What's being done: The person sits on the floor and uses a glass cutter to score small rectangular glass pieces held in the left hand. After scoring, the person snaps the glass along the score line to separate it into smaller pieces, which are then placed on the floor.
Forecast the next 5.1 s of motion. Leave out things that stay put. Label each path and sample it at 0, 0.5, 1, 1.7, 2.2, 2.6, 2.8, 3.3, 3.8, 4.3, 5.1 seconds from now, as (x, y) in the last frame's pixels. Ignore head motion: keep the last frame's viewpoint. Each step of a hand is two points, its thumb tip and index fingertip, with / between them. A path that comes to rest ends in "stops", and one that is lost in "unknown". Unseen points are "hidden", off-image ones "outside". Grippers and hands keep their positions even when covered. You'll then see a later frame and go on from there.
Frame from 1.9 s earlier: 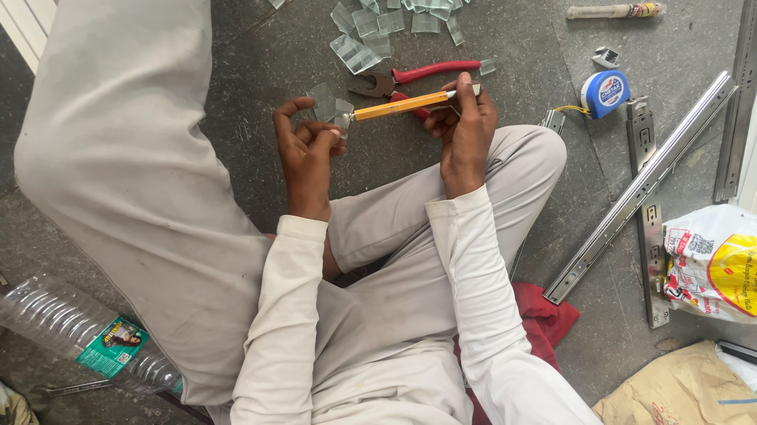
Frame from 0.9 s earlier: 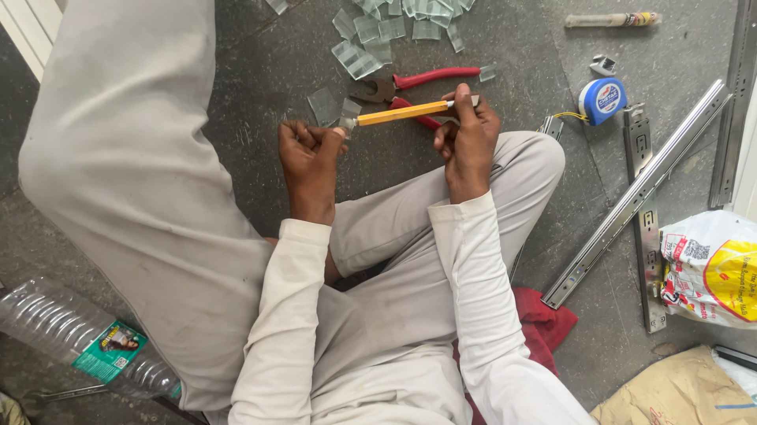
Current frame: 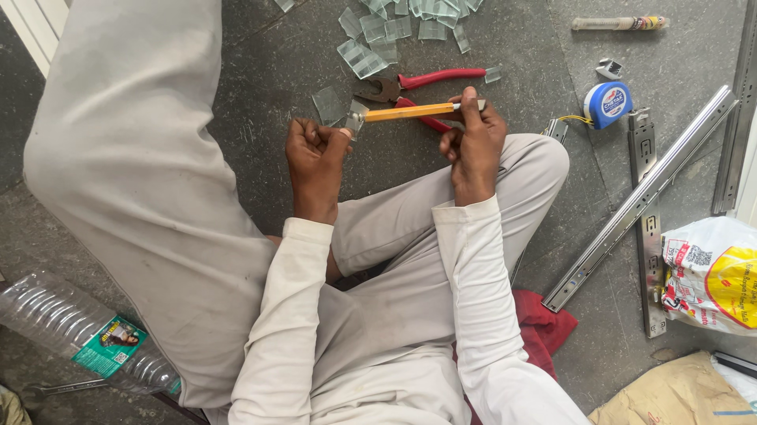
yellow glass cutter: (415, 111) (414, 112) (415, 109) (417, 112) (416, 111) (416, 112) (415, 111) (413, 114) (409, 119) (403, 121) (397, 121)
narrow clear glass piece: (355, 117) (354, 120) (351, 122) (352, 122) (353, 123) (353, 121) (351, 122) (354, 125) (349, 126) (344, 129) (337, 137)
left hand: (346, 131)/(318, 134) (344, 134)/(318, 138) (342, 135)/(318, 137) (344, 134)/(318, 138) (344, 136)/(319, 139) (342, 136)/(318, 139) (341, 136)/(317, 140) (342, 139)/(318, 143) (338, 139)/(315, 142) (332, 142)/(310, 146) (328, 146)/(305, 151)
right hand: (473, 89)/(455, 106) (471, 90)/(452, 105) (471, 82)/(454, 99) (472, 83)/(457, 103) (474, 85)/(457, 103) (472, 86)/(456, 103) (473, 86)/(456, 101) (467, 84)/(452, 101) (463, 85)/(447, 105) (455, 87)/(442, 105) (441, 88)/(428, 105)

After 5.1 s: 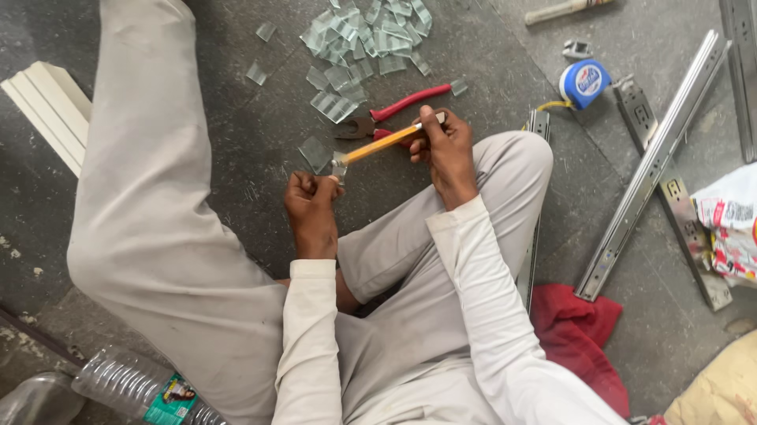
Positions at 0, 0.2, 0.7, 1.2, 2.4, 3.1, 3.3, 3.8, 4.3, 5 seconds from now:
yellow glass cutter: (389, 139) (402, 124) (428, 98) (421, 101) (411, 111) (399, 122) (401, 122) (402, 130) stops
square clear glass piece: (315, 152) (315, 152) (315, 152) (315, 158) (308, 153) (324, 157) (330, 160) (335, 162) (347, 168) (328, 162)
left hand: (332, 177)/(312, 186) (329, 175)/(311, 186) (304, 158)/(288, 133) (328, 172)/(305, 136) (318, 153)/(313, 148) (325, 161)/(296, 157) (331, 162)/(305, 162) (338, 165)/(310, 167) (349, 169)/(345, 164) (341, 167)/(340, 166)
right hand: (422, 99)/(415, 117) (452, 92)/(442, 101) (490, 96)/(472, 103) (481, 92)/(463, 102) (464, 80)/(446, 94) (442, 86)/(430, 104) (444, 83)/(429, 104) (445, 88)/(431, 108) (445, 90)/(431, 108) (445, 94)/(433, 112)

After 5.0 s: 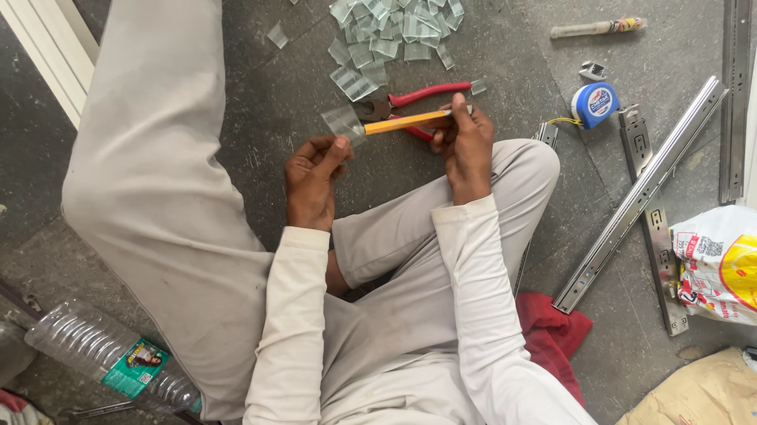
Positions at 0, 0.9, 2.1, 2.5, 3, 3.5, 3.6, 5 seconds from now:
yellow glass cutter: (410, 120) (417, 129) (423, 133) (419, 136) (420, 139) (422, 143) (418, 143) (421, 152)
square clear glass piece: (343, 124) (362, 146) (357, 154) (361, 155) (365, 158) (368, 161) (367, 162) (369, 170)
left hand: (344, 141)/(342, 141) (361, 159)/(358, 155) (352, 155)/(340, 139) (352, 157)/(321, 142) (355, 158)/(328, 144) (357, 162)/(329, 145) (358, 162)/(331, 146) (354, 162)/(326, 163)
right hand: (460, 85)/(445, 102) (464, 90)/(449, 107) (472, 99)/(455, 115) (466, 100)/(449, 118) (465, 103)/(449, 122) (467, 105)/(453, 123) (466, 107)/(453, 124) (462, 113)/(450, 132)

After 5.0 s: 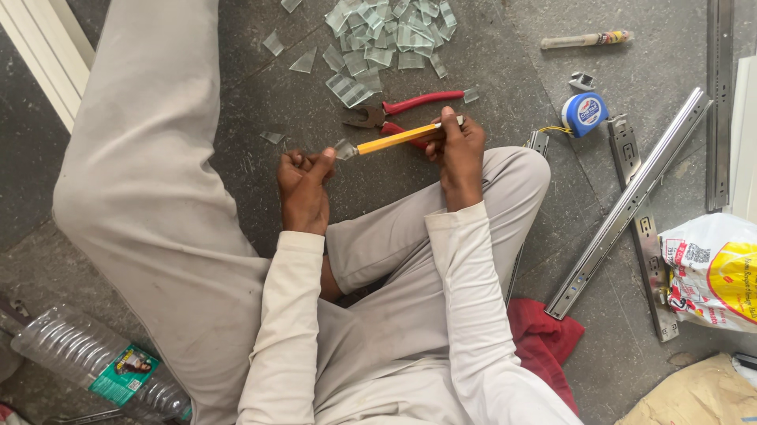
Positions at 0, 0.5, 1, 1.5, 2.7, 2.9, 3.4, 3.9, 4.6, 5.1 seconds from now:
yellow glass cutter: (403, 137) (409, 140) (409, 139) (407, 143) (435, 123) (431, 127) (409, 146) (411, 145) (400, 144) (396, 146)
square clear glass piece: (344, 149) (351, 153) (354, 155) (355, 160) (368, 146) (392, 98) (392, 98) hidden hidden hidden
left hand: (333, 145)/(303, 147) (338, 147)/(310, 149) (338, 148)/(311, 151) (342, 153)/(313, 156) (342, 144)/(324, 129) (337, 134)/(337, 122) (346, 146)/(359, 171) (360, 159)/(368, 167) (349, 156)/(355, 168) (359, 154)/(362, 149)
right hand: (446, 95)/(434, 115) (449, 96)/(440, 119) (452, 100)/(440, 118) (445, 104)/(435, 121) (489, 102)/(472, 114) (483, 103)/(467, 116) (451, 106)/(437, 123) (457, 111)/(442, 128) (446, 114)/(432, 126) (438, 118)/(425, 130)

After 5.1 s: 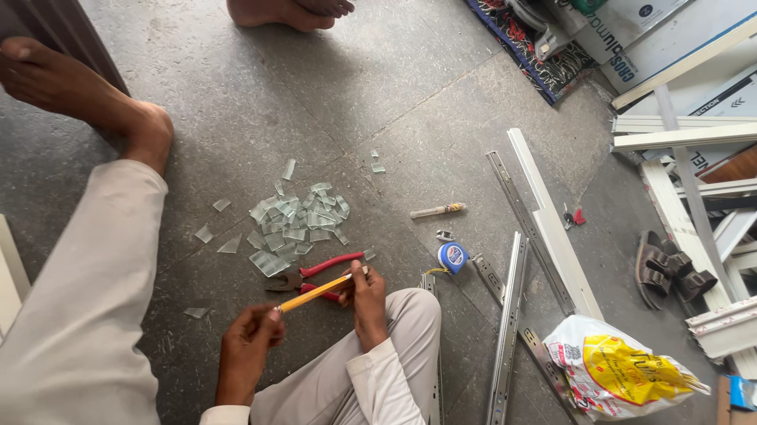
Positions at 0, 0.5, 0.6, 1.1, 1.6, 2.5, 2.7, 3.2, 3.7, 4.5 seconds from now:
yellow glass cutter: (319, 290) (311, 293) (309, 299) (307, 302) (306, 304) (322, 293) (321, 292) (322, 295) (320, 294) (309, 316)
striped rectangular glass piece: (269, 262) (269, 262) (269, 262) (269, 262) (269, 262) (269, 262) (269, 262) (270, 315) (256, 334) (252, 350)
left hand: (279, 303)/(283, 298) (264, 311)/(261, 300) (251, 306)/(261, 316) (271, 317)/(263, 310) (271, 323)/(267, 316) (260, 315)/(255, 314) (260, 296)/(239, 295) (264, 294)/(238, 273) (248, 317)/(249, 306) (252, 333)/(249, 326)
right hand: (356, 258)/(345, 271) (346, 266)/(335, 277) (342, 267)/(333, 279) (337, 273)/(328, 287) (339, 276)/(328, 288) (355, 282)/(346, 287) (355, 284)/(346, 289) (356, 285)/(345, 290) (354, 284)/(344, 289) (327, 292)/(325, 301)

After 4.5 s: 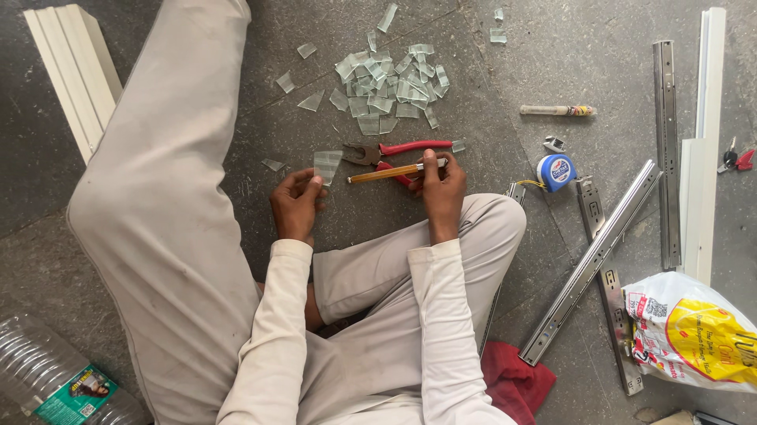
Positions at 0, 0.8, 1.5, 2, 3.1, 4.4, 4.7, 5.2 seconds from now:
yellow glass cutter: (396, 171) (402, 169) (412, 171) (413, 171) (423, 165) (412, 165) (416, 177) (411, 174)
striped rectangular glass piece: (326, 166) (346, 165) (350, 168) (352, 169) (354, 182) (352, 188) (349, 188) (356, 188)
left hand: (323, 174)/(319, 164) (335, 171)/(313, 159) (344, 174)/(322, 166) (345, 173)/(324, 168) (350, 177)/(329, 175) (349, 180)/(327, 181) (348, 180)/(328, 178) (352, 184)/(331, 175)
right hand: (427, 144)/(420, 157) (445, 144)/(433, 157) (456, 145)/(442, 161) (452, 146)/(441, 161) (480, 153)/(463, 165) (466, 150)/(454, 163) (467, 154)/(453, 168) (462, 153)/(449, 168)

